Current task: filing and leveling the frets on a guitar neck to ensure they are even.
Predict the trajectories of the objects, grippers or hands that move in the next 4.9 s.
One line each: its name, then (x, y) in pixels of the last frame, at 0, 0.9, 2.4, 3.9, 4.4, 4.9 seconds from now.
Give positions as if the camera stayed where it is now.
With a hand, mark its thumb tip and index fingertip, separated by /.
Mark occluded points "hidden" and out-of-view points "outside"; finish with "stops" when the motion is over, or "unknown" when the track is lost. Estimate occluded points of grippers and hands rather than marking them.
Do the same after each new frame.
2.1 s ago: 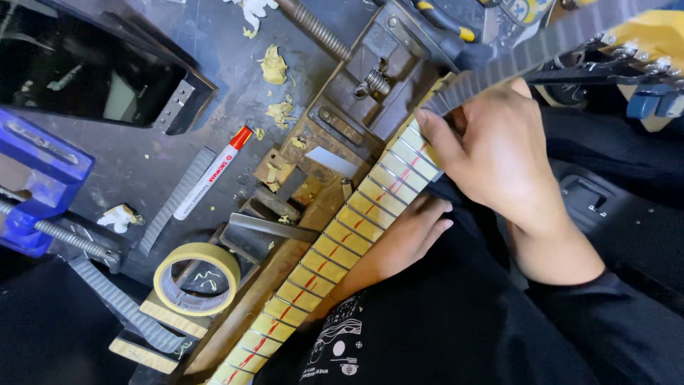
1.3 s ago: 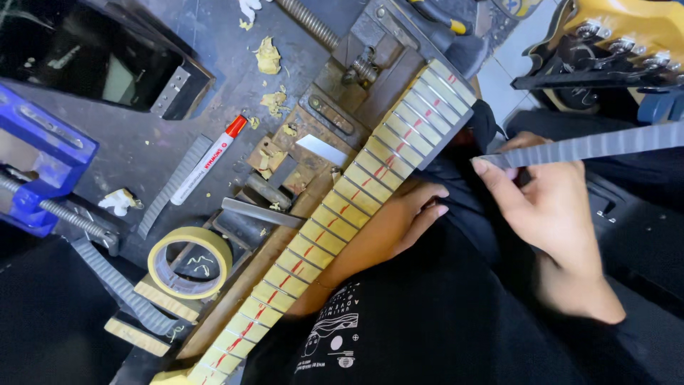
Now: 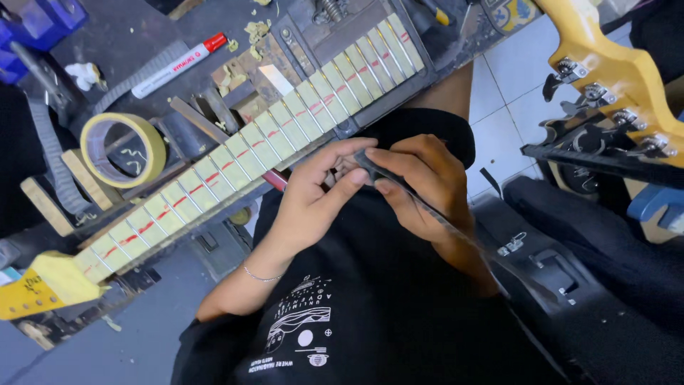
long grey sandpaper strip: (454, 230) (494, 179) (461, 167) (461, 176) (461, 192) (460, 194)
left hand: (361, 171)/(371, 139) (394, 154)/(401, 130) (362, 190)/(364, 174) (356, 177)/(362, 170) (344, 186)/(349, 182) (338, 196)/(342, 193)
right hand: (380, 174)/(370, 153) (414, 141)/(416, 132) (405, 196)/(392, 167) (368, 172)/(380, 169) (368, 180)/(376, 178) (365, 177)/(374, 177)

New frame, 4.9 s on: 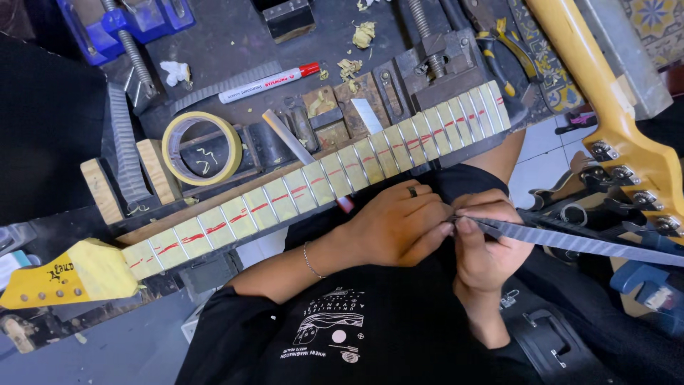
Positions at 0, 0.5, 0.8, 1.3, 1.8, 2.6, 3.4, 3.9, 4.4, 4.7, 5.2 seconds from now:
long grey sandpaper strip: (566, 242) (572, 206) (561, 182) (554, 170) (542, 119) (536, 101) (544, 103) (549, 142) (548, 166) (552, 142) (557, 151)
left hand: (449, 227)/(440, 225) (415, 222)/(418, 209) (387, 219)/(398, 210) (371, 206)/(392, 187) (377, 240)/(397, 226) (375, 229)/(393, 210) (379, 221)/(397, 204) (385, 209)/(397, 188) (382, 218)/(398, 198) (381, 221)/(397, 199) (372, 187)/(399, 170)
right hand: (461, 213)/(462, 215) (473, 167)/(474, 167) (468, 140)/(470, 143) (466, 138)/(473, 142) (448, 106)/(456, 114) (443, 98)/(455, 122) (444, 104)/(463, 146) (454, 126)/(467, 134) (462, 146)/(476, 153) (454, 120)/(465, 134) (455, 125)/(466, 129)

